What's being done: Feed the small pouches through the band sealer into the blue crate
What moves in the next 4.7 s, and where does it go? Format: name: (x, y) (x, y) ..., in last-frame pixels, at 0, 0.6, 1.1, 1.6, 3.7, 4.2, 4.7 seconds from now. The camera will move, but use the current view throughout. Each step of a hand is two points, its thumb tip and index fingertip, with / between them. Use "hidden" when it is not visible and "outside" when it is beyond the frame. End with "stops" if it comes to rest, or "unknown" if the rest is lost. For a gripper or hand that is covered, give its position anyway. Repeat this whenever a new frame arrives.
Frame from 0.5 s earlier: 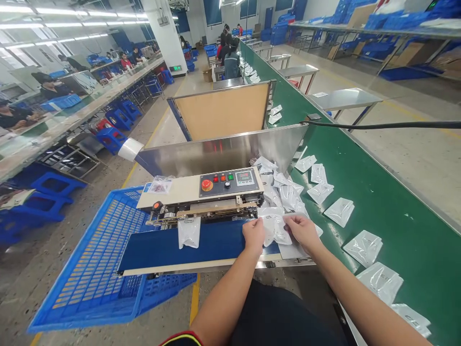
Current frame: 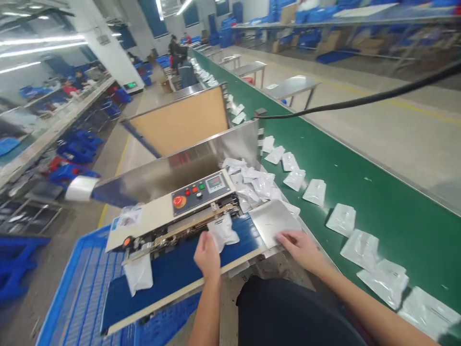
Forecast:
bunch of white pouches: hidden outside (428, 336) (414, 317) (278, 239) stops
small white pouch: hidden hidden hidden hidden (252, 250) (261, 231) (238, 229)
left hand: (211, 232)/(206, 232) (265, 216)/(260, 215) (289, 227)/(283, 225) (271, 238)/(267, 236) (247, 251)/(255, 250) (250, 221)/(254, 234) (225, 224)/(233, 234)
right hand: (277, 233)/(277, 239) outside (447, 312)/(449, 312) (410, 282)/(408, 288) unknown

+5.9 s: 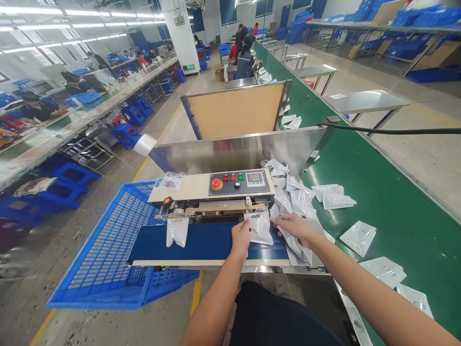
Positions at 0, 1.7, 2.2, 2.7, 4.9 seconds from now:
small white pouch: (259, 228) (158, 226) hidden hidden hidden
pair of white pouches: hidden (344, 217) (344, 217) (344, 217) (363, 271)
left hand: (251, 217)/(253, 225) (234, 220)/(232, 221) (294, 230)/(286, 220) (320, 249)/(312, 244) (413, 300)/(392, 261)
right hand: (270, 218)/(276, 226) (301, 247)/(295, 251) outside outside outside

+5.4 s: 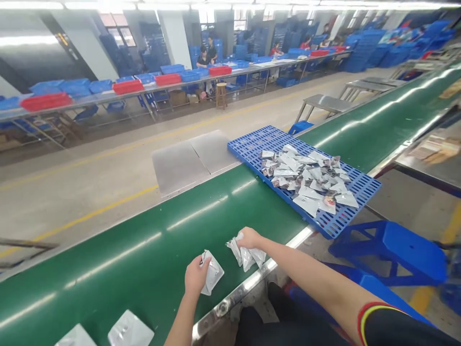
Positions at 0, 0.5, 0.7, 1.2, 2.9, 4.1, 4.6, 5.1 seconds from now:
bunch of white pouches: (246, 253) (335, 163) (325, 146) hidden hidden hidden hidden hidden
pair of white pouches: (211, 273) (295, 174) (291, 150) (284, 162) hidden hidden hidden hidden
left hand: (208, 256)/(208, 263) (291, 163)/(288, 171) (292, 145)/(293, 149) (290, 154)/(281, 157) unknown
right hand: (239, 246)/(241, 245) (330, 163)/(325, 161) (323, 147)/(319, 146) (306, 159)/(301, 147) outside/(135, 345) unknown

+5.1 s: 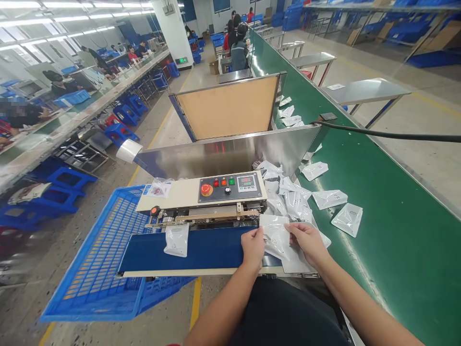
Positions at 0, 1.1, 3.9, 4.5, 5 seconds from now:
small white pouch: (275, 235) (194, 237) hidden hidden hidden
small white pouch: hidden hidden hidden (298, 239) (271, 233)
left hand: (263, 224)/(267, 236) (271, 230)/(272, 250) (232, 268)/(232, 265) (290, 235)/(293, 234) (261, 225)/(264, 240)
right hand: (282, 223)/(286, 230) (294, 230)/(296, 235) unknown

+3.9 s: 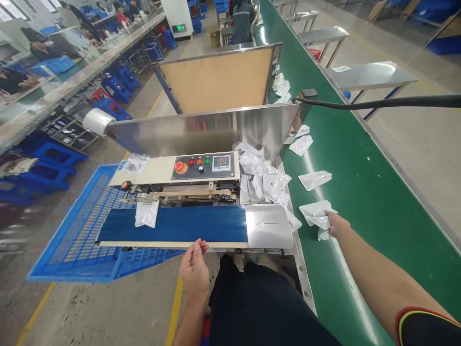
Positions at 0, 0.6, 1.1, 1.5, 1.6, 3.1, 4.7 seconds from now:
bunch of white pouches: hidden (246, 236) (246, 236) (204, 236) (196, 236) hidden hidden
small white pouch: hidden (258, 217) (239, 212) (206, 213) (201, 214) (201, 214) hidden
small white pouch: hidden hidden hidden hidden hidden (244, 239) (179, 211)
left hand: (196, 242)/(200, 239) (251, 214)/(257, 213) (232, 205)/(233, 219) (216, 221)/(213, 211) (227, 223)/(229, 215) (234, 226)/(245, 229) (152, 226)/(167, 226)

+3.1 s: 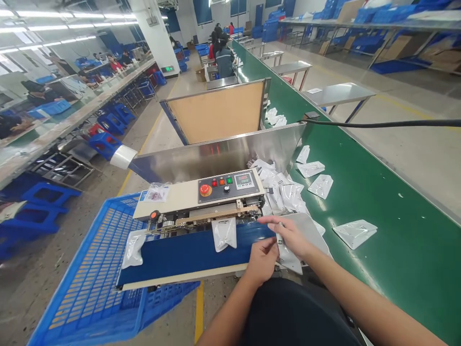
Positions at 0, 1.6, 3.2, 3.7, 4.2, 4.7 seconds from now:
small white pouch: (288, 252) (211, 233) hidden hidden hidden hidden
bunch of white pouches: hidden (338, 212) (292, 238) hidden hidden hidden
small white pouch: hidden hidden (254, 225) (214, 236) stops
small white pouch: hidden hidden hidden (266, 230) (276, 233) (244, 232)
left hand: (277, 240)/(283, 242) (191, 252)/(202, 251) (246, 218)/(248, 223) (263, 227)/(269, 230) (264, 220)/(266, 235) (223, 237)/(223, 233)
right hand: (271, 221)/(263, 219) (348, 209)/(350, 214) (266, 214)/(273, 220) (280, 220)/(270, 216) (284, 222)/(286, 229) (274, 198)/(277, 201)

